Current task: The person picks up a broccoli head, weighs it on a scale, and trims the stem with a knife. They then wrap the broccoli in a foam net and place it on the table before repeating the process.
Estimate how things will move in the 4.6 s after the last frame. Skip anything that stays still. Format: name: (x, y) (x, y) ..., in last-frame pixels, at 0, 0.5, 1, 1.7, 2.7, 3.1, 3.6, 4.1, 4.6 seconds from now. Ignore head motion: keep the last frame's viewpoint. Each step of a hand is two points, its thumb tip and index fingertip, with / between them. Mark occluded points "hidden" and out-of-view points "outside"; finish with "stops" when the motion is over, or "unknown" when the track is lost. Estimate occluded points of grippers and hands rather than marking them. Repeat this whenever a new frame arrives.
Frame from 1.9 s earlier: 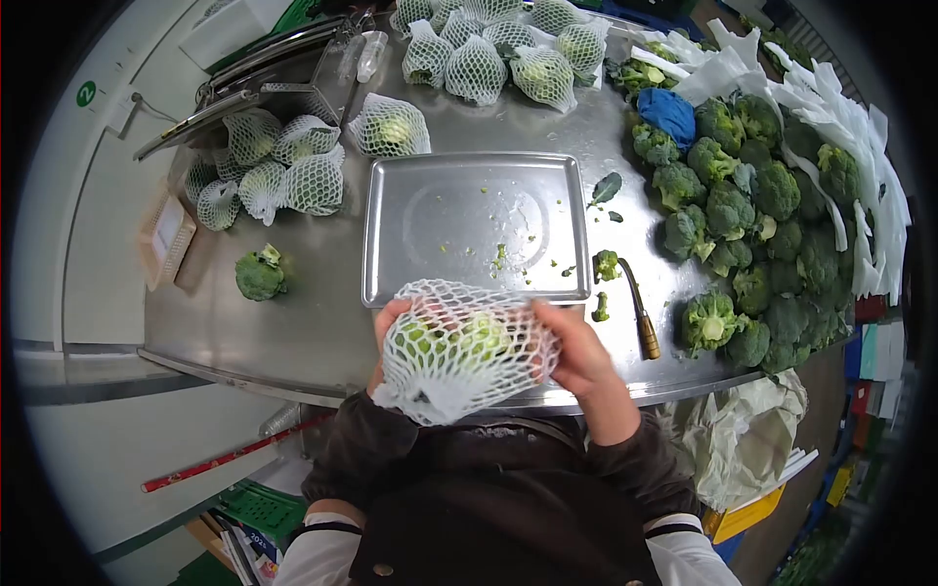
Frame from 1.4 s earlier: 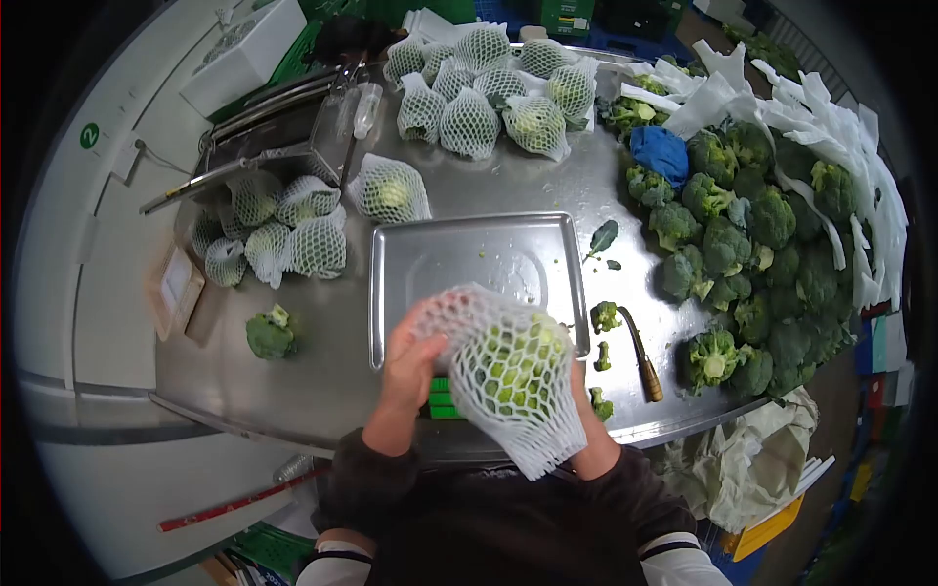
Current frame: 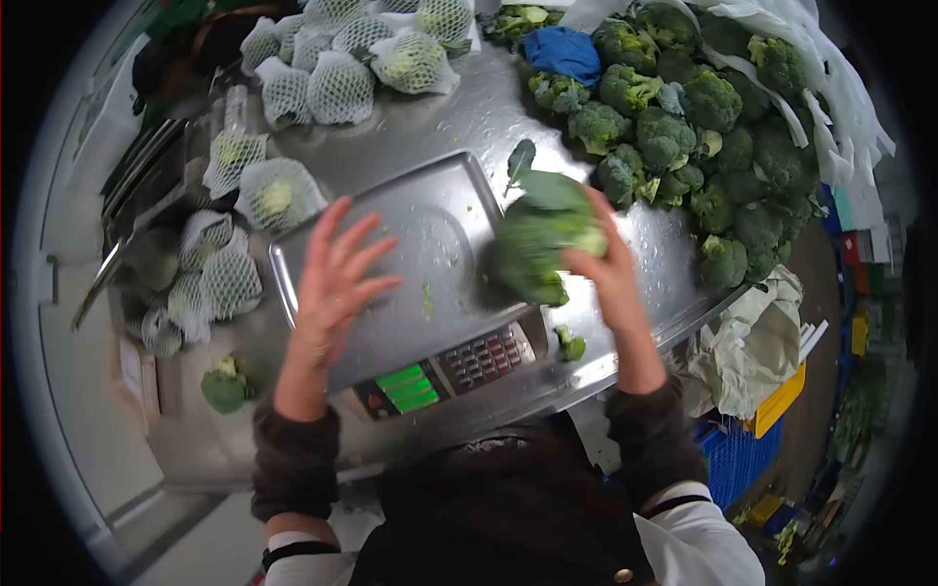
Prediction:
large leafy broccoli head: (542, 246) (255, 390) (301, 354) (365, 271) (364, 274) (364, 274) (364, 274) (364, 274) (372, 371)
white foam net sleeve: hidden hidden hidden hidden (517, 363) (598, 365) (509, 409) (418, 325) (405, 402)
left hand: (340, 294)/(334, 208) (219, 446)/(227, 373) (246, 400)/(263, 342) (387, 299)/(322, 256) (552, 344)/(531, 303) (516, 353)/(513, 316) (369, 371)/(381, 377) (358, 358)/(362, 348) (293, 383)/(343, 344)
right hand: (565, 259)/(580, 197) (312, 337)/(315, 281) (416, 292)/(423, 235) (729, 133)/(742, 107) (537, 315)/(534, 266) (517, 332)/(504, 323) (480, 346)/(449, 359) (434, 300)/(419, 280) (411, 405)/(383, 389)

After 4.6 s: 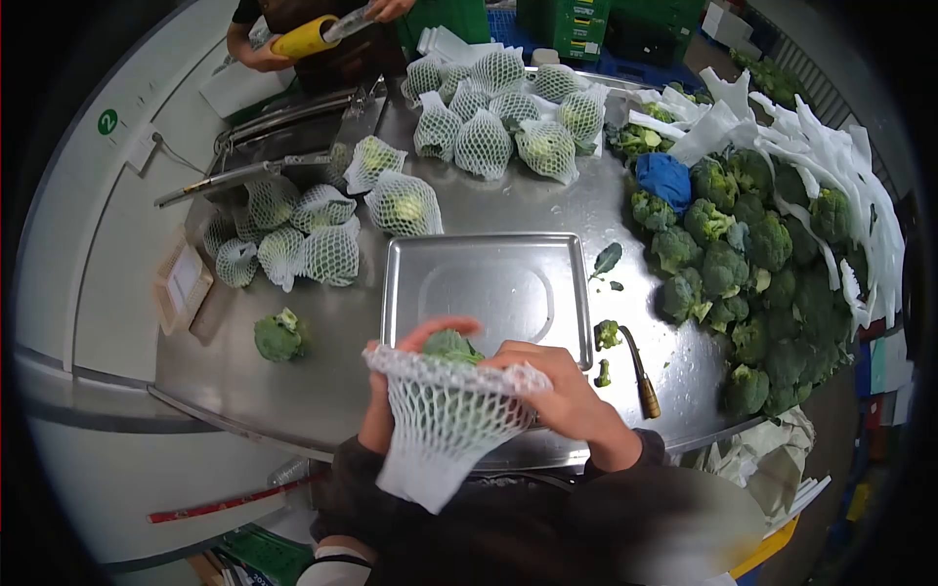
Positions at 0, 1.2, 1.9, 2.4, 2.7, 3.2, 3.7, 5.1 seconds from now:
large leafy broccoli head: (448, 366) (439, 163) stops
white foam net sleeve: (447, 415) (442, 162) stops
broccoli head with pale stem: (768, 243) (769, 237) (517, 304) (461, 308) (457, 309) (457, 309) (457, 309) (365, 322)
white foam net sleeve: (853, 290) (853, 290) (853, 290) (852, 288) (832, 267) (579, 412) (472, 416) (374, 406)
left hand: (386, 344)/(437, 335) (435, 191)/(457, 180) (512, 319)/(482, 271) (451, 327)/(415, 273) (455, 319)/(423, 275) (583, 395)/(582, 368) (451, 397)/(463, 371) (355, 339)/(336, 314)
right hand: (504, 375)/(481, 363) (759, 252)/(790, 234) (549, 376)/(584, 326) (834, 304)/(848, 288) (833, 290)/(840, 262) (615, 406)/(628, 353) (649, 399)/(659, 382) (661, 400)/(669, 386)

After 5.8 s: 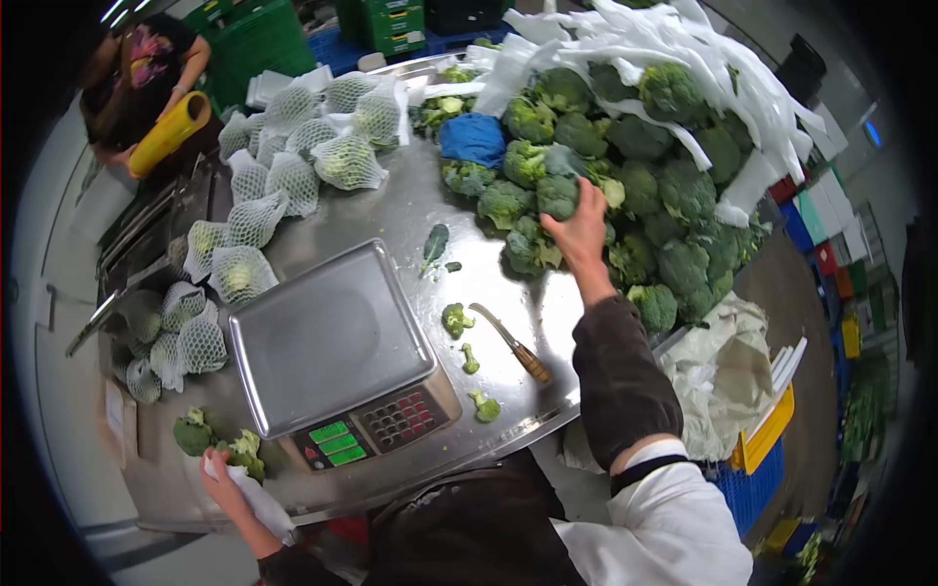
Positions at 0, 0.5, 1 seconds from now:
broccoli head with pale stem: (242, 456) (232, 462) (218, 472)
white foam net sleeve: (258, 500) (269, 465) (274, 474)
broccoli head with bluish leaves: (558, 193) (327, 340) (306, 355)
left hand: (212, 454)/(207, 449) (238, 452)/(231, 429) (268, 441)/(251, 422)
right hand: (549, 218)/(583, 181) (352, 381)/(331, 329) (333, 393)/(309, 365)

